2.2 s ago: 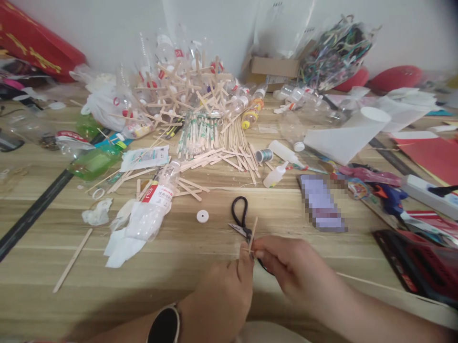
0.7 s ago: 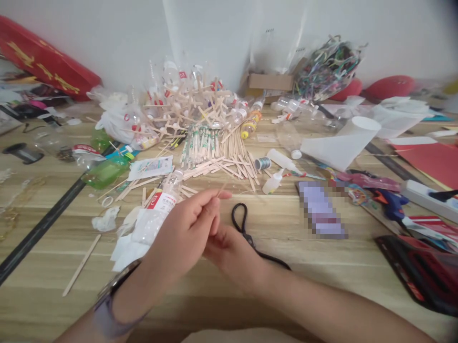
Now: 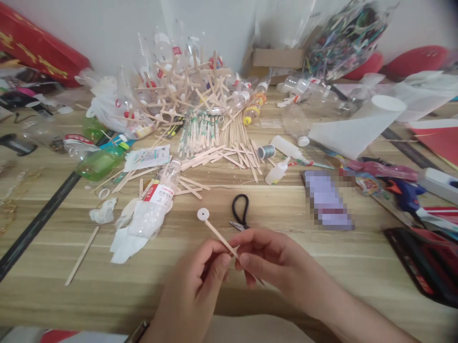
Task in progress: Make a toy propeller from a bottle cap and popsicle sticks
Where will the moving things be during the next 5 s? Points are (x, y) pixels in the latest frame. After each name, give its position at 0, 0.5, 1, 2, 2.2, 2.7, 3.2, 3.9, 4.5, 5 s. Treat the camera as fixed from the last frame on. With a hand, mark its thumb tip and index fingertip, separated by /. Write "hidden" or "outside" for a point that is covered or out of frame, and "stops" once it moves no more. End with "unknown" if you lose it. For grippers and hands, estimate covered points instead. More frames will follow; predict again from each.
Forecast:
black scissors: (241, 217) (241, 217) (241, 217) (241, 217) (241, 217) (241, 217) (241, 217) (263, 228) (279, 239) (283, 255)
long bamboo skewer: (237, 251) (235, 260) (230, 260) (168, 244) (168, 244) (167, 246) (162, 247) (154, 253) stops
wooden popsicle stick: (233, 252) (229, 260) (228, 261) (225, 227) (225, 227) (225, 228) (222, 224) (214, 212) stops
wooden popsicle stick: hidden hidden hidden hidden hidden hidden hidden (248, 188) (233, 186) (236, 172)
left hand: (226, 250)/(230, 269) (228, 260)/(219, 294) (220, 254)/(217, 283) (216, 226)/(219, 230) (212, 229)/(215, 231) (207, 229)/(212, 233) (198, 228)/(208, 228) (262, 237)/(269, 227) (297, 275)/(293, 270) (277, 257)/(275, 249)
right hand: (234, 254)/(227, 249) (236, 267)/(236, 272) (238, 258)/(238, 262) (270, 244)/(270, 239) (271, 240)/(271, 238) (250, 209)/(250, 210) (228, 164)/(231, 156) (258, 192)/(257, 198) (234, 200)/(234, 194) (239, 182)/(239, 174)

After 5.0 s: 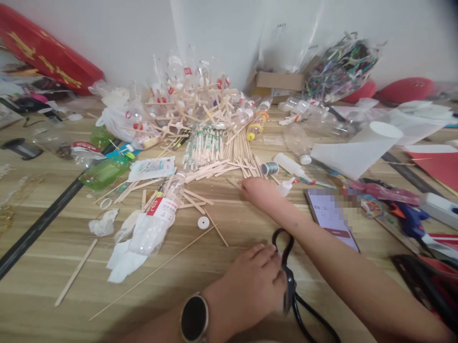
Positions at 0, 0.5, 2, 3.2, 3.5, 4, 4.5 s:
black scissors: (288, 280) (288, 281) (287, 277) (282, 264) (266, 251) (258, 253) (255, 252)
long bamboo skewer: (153, 272) (150, 274) (144, 268) stops
wooden popsicle stick: (240, 187) (240, 198) (236, 263) (241, 260) stops
left hand: (283, 283)/(281, 273) (193, 242)/(200, 243) (228, 267)/(230, 283) (230, 274)/(232, 278) (236, 290)/(243, 284) (235, 288)/(244, 284) (232, 293)/(240, 290)
right hand: (242, 198)/(242, 189) (243, 208)/(245, 200) (286, 284)/(297, 288) (277, 261)/(283, 273) (270, 254)/(272, 255) (272, 256)/(269, 261) (275, 258)/(265, 260)

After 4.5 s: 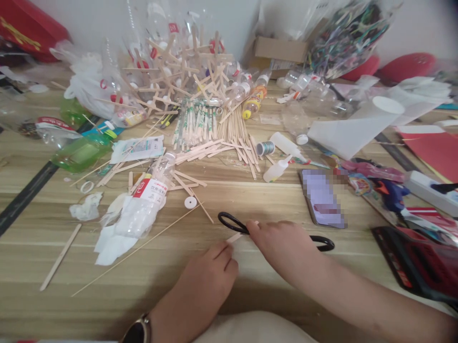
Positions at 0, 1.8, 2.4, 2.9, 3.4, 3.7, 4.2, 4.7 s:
black scissors: (248, 230) (240, 225) (233, 230) (257, 242) (249, 239) (252, 240) (254, 243) (260, 253)
wooden popsicle stick: (235, 237) (232, 240) (227, 242) (228, 242) (236, 236) (236, 230) stops
left hand: (225, 268)/(234, 265) (230, 276)/(228, 269) (218, 271)/(221, 279) (214, 256)/(216, 266) (229, 242)/(229, 249) (224, 246)/(228, 256) (223, 241)/(230, 251) (226, 240)/(232, 250)
right hand: (268, 235)/(258, 237) (248, 252)/(244, 240) (246, 249)/(241, 240) (242, 258)/(245, 249) (257, 246)/(251, 242) (254, 244)/(255, 250) (246, 241)/(244, 250) (243, 234)/(240, 260)

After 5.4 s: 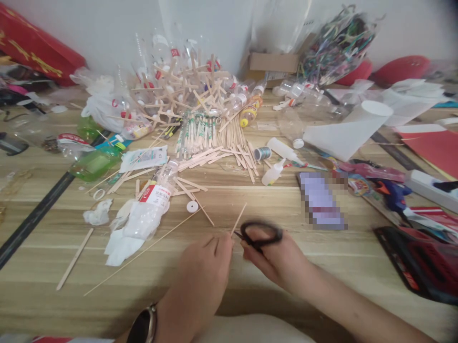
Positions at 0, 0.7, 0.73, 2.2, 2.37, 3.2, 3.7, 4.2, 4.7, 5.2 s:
black scissors: (259, 241) (259, 242) (261, 252) (254, 253) (259, 252) (264, 241) (269, 248) (262, 244) stops
left hand: (219, 244)/(231, 250) (221, 244)/(233, 249) (221, 244)/(233, 248) (222, 245)/(232, 251) (221, 244)/(231, 250) (225, 242)/(233, 236) (226, 237)/(233, 241) (226, 239)/(233, 246) stops
right hand: (244, 240)/(247, 260) (242, 241)/(244, 257) (242, 239)/(243, 257) (242, 241)/(244, 258) (240, 238)/(239, 256) (250, 239)/(253, 261) (250, 243)/(250, 261) (245, 240)/(248, 258) (247, 242)/(239, 247) (247, 241)/(238, 243)

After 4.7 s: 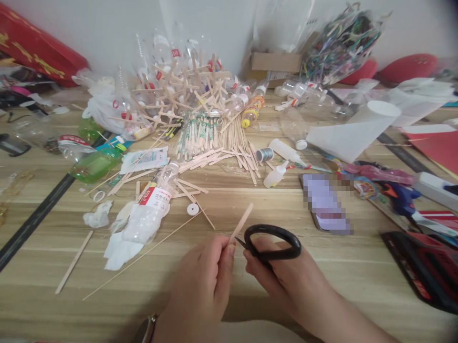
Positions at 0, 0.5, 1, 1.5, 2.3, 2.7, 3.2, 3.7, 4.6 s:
black scissors: (265, 250) (264, 250) (262, 250) (253, 266) (260, 244) (267, 252) (280, 257) (272, 256) (275, 262)
wooden popsicle stick: (235, 234) (235, 236) (237, 239) (237, 238) (235, 235) (239, 235) (231, 231) (239, 239) (239, 245)
left hand: (227, 246)/(234, 251) (227, 248)/(235, 251) (231, 252)/(236, 249) (228, 254)/(234, 251) (226, 252)/(235, 241) (230, 252)/(237, 241) (227, 234)/(232, 236) (229, 248)/(234, 260) (236, 237)/(232, 261)
right hand: (249, 248)/(241, 253) (249, 247)/(239, 249) (251, 250)/(248, 255) (254, 249)/(251, 267) (243, 248)/(249, 263) (247, 246)/(252, 272) (262, 249)/(258, 264) (254, 250)/(259, 274) (259, 255)/(255, 269)

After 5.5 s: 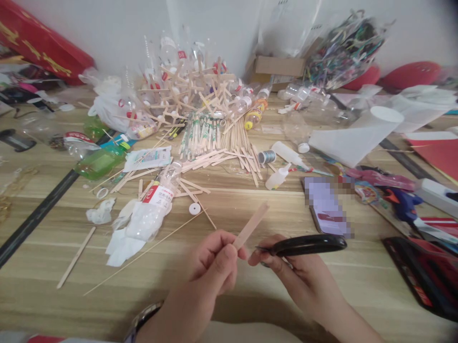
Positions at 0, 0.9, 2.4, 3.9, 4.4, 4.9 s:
black scissors: (292, 248) (279, 258) (270, 263) (262, 241) (268, 262) (268, 257)
wooden popsicle stick: (240, 241) (244, 242) (242, 236) (239, 231) (239, 237) (238, 235)
left hand: (238, 240)/(245, 262) (237, 250)/(246, 257) (233, 253)/(241, 236) (231, 247)/(239, 232) (233, 251)/(238, 244) (229, 254)/(236, 238)
right hand: (264, 250)/(256, 264) (262, 259)/(257, 277) (245, 246)/(252, 276) (247, 239)/(246, 256) (245, 239)/(250, 274) (244, 241)/(240, 266)

